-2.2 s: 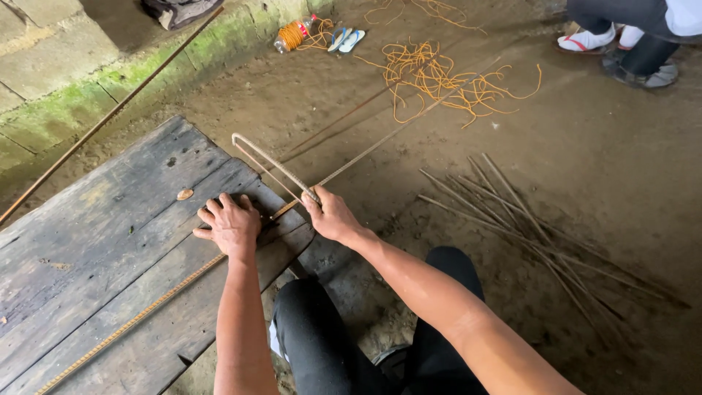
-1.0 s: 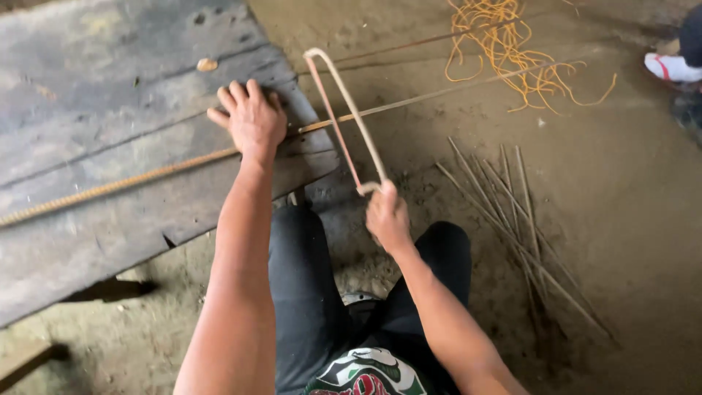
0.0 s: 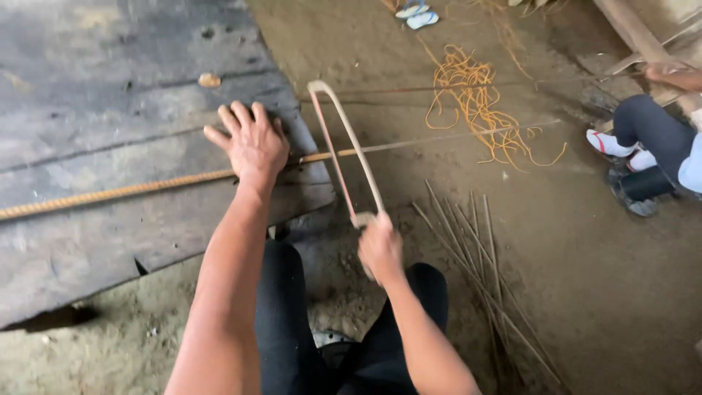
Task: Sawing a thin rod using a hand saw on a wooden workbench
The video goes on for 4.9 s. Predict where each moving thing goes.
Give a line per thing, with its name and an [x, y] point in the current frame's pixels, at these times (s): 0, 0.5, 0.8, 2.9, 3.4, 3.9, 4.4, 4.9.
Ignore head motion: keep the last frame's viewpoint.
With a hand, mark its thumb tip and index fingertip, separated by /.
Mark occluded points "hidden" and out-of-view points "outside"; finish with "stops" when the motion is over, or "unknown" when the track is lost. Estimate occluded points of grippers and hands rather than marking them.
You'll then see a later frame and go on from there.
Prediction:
hacksaw with bent rebar frame: [351, 159] [365, 213] [335, 102] [332, 108] [343, 135] [360, 214] [354, 187] [338, 129]
right hand: [388, 223]/[369, 230] [394, 275]/[388, 288] [367, 174]/[355, 195] [369, 182]/[365, 168] [376, 221]/[370, 223] [382, 286]/[379, 309] [385, 267]/[374, 279] [366, 207]/[362, 218]

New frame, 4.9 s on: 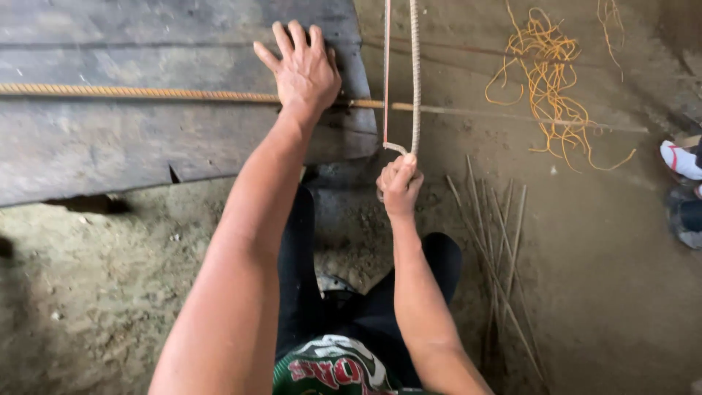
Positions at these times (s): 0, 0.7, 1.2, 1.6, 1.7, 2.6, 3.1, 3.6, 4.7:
hacksaw with bent rebar frame: [401, 79] [404, 90] [404, 78] [413, 174] [405, 103] [407, 110] [405, 70] [409, 98] [401, 60]
left hand: [331, 58]/[313, 41] [333, 60]/[312, 45] [332, 60]/[312, 43] [333, 59]/[311, 40] [331, 61]/[311, 47] [333, 58]/[312, 41] [332, 59]/[313, 44] [335, 60]/[315, 45] [342, 64]/[323, 53]
right hand: [410, 172]/[403, 182] [421, 174]/[403, 194] [424, 143]/[407, 169] [423, 256]/[416, 255] [427, 196]/[412, 212] [430, 196]/[407, 206] [423, 138]/[407, 159] [424, 192]/[412, 208] [398, 142]/[389, 155]

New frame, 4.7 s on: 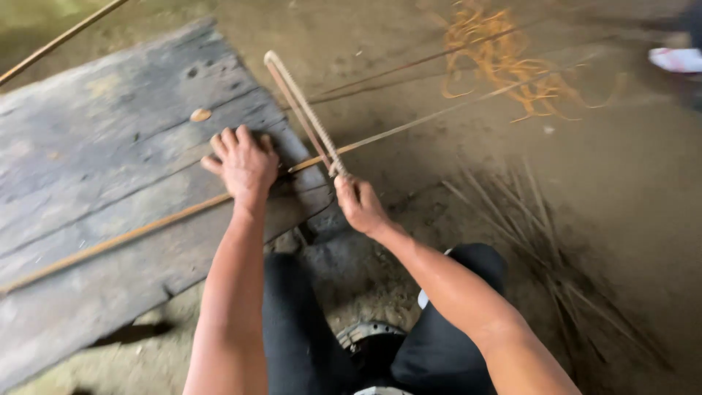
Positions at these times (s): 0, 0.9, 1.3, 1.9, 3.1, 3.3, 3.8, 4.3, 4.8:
hacksaw with bent rebar frame: [307, 118] [322, 128] [320, 126] [374, 196] [327, 142] [387, 217] [339, 154] [310, 120] [340, 144]
left hand: [267, 142]/[248, 140] [263, 141]/[250, 138] [259, 142]/[245, 140] [257, 145]/[239, 135] [253, 153]/[234, 135] stops
right hand: [337, 184]/[338, 197] [357, 192]/[354, 217] [353, 190]/[351, 216] [432, 273]/[427, 285] [382, 212]/[376, 239] [435, 289]/[426, 311] [393, 226]/[385, 254] [355, 181]/[353, 207] [395, 221]/[386, 247]

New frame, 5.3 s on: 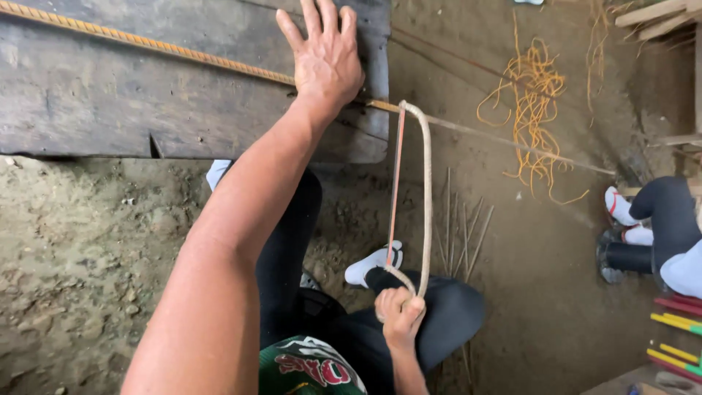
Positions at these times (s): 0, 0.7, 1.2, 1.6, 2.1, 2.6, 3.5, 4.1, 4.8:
hacksaw with bent rebar frame: [412, 200] [423, 167] [431, 169] [431, 65] [423, 163] [424, 162] [423, 165] [429, 168] [443, 105]
left hand: [342, 52]/[341, 18] [341, 55]/[339, 21] [339, 55]/[339, 19] [343, 51]/[343, 19] [354, 51]/[344, 24] [355, 50]/[342, 34] [352, 51]/[348, 35] [357, 53]/[356, 39] [356, 53]/[352, 29]
right hand: [405, 287]/[394, 289] [434, 266]/[421, 275] [459, 254]/[434, 282] [460, 118]/[435, 158] [444, 232]/[426, 256] [419, 242]/[405, 272] [415, 251]/[396, 272] [423, 260]/[408, 277] [435, 181]/[407, 183]

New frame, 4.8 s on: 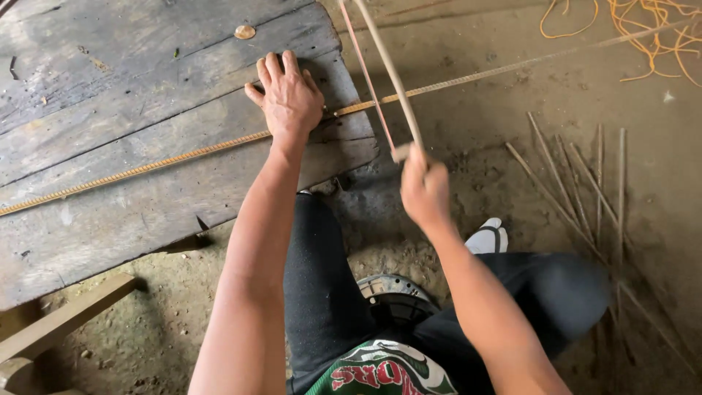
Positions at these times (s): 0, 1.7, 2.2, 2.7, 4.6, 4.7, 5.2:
hacksaw with bent rebar frame: [386, 79] [380, 61] [414, 160] [396, 48] [409, 56] [404, 47] [416, 64]
right hand: [415, 154]/[394, 167] [409, 130]/[411, 144] [439, 262]/[442, 262] [443, 131]/[432, 112] [448, 145]/[430, 159] [448, 140]/[434, 124] [457, 164]/[447, 163]

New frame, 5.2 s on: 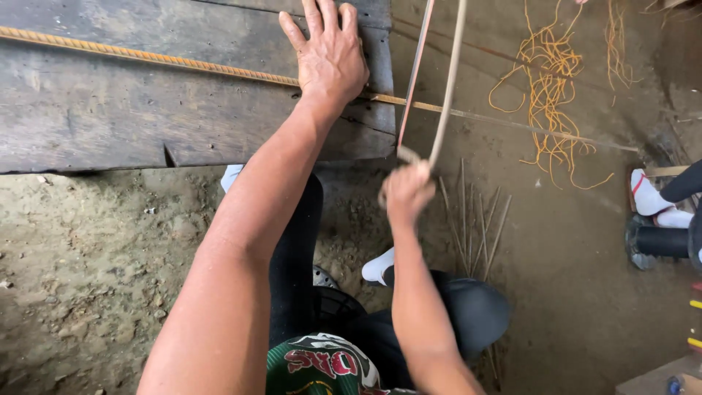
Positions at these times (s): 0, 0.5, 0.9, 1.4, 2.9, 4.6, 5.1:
hacksaw with bent rebar frame: [432, 86] [429, 150] [436, 148] [432, 69] [436, 80] [418, 122] [444, 53]
left hand: [346, 50]/[340, 14] [347, 49]/[342, 8] [347, 48]/[342, 14] [347, 49]/[341, 13] [353, 44]/[343, 15] [358, 43]/[349, 13] [359, 46]/[350, 21]
right hand: [430, 189]/[421, 184] [442, 248]/[426, 261] [456, 239]/[440, 265] [457, 131]/[446, 173] [456, 153]/[441, 180] [427, 223]/[416, 213] [435, 134]/[423, 161]

